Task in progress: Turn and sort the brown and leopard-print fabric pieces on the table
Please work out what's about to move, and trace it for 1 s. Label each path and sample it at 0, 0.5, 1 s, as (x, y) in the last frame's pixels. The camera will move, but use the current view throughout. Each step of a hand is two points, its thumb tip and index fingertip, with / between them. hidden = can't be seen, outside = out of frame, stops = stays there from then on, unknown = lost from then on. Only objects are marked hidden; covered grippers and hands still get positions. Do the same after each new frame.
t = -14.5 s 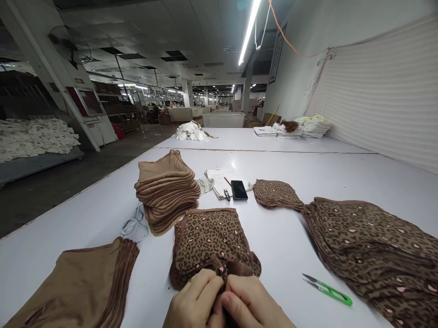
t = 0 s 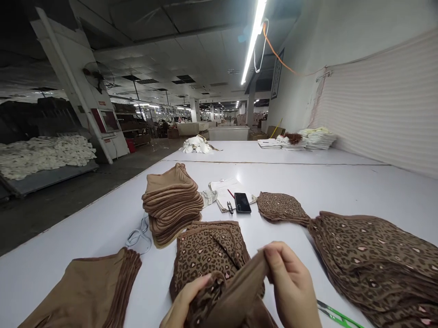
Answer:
crumpled brown fabric bunch: (229, 299) (206, 290) (231, 299)
right hand: (271, 251)/(264, 264) (209, 286)/(209, 285) (238, 267)/(243, 298)

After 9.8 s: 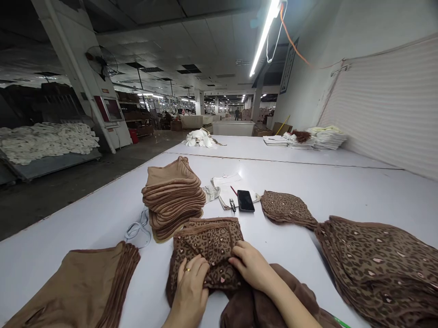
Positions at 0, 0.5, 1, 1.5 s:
crumpled brown fabric bunch: (274, 303) (274, 303) (279, 288) (276, 282)
squarish stack of leopard-print fabric pieces: (207, 257) (189, 279) (183, 278) (178, 285)
left hand: (196, 284)/(211, 267) (193, 291)/(185, 301) (187, 280)/(191, 287) (191, 282)/(196, 292)
right hand: (232, 258)/(234, 264) (227, 254)/(232, 255) (236, 274)/(235, 267) (209, 288)/(202, 277)

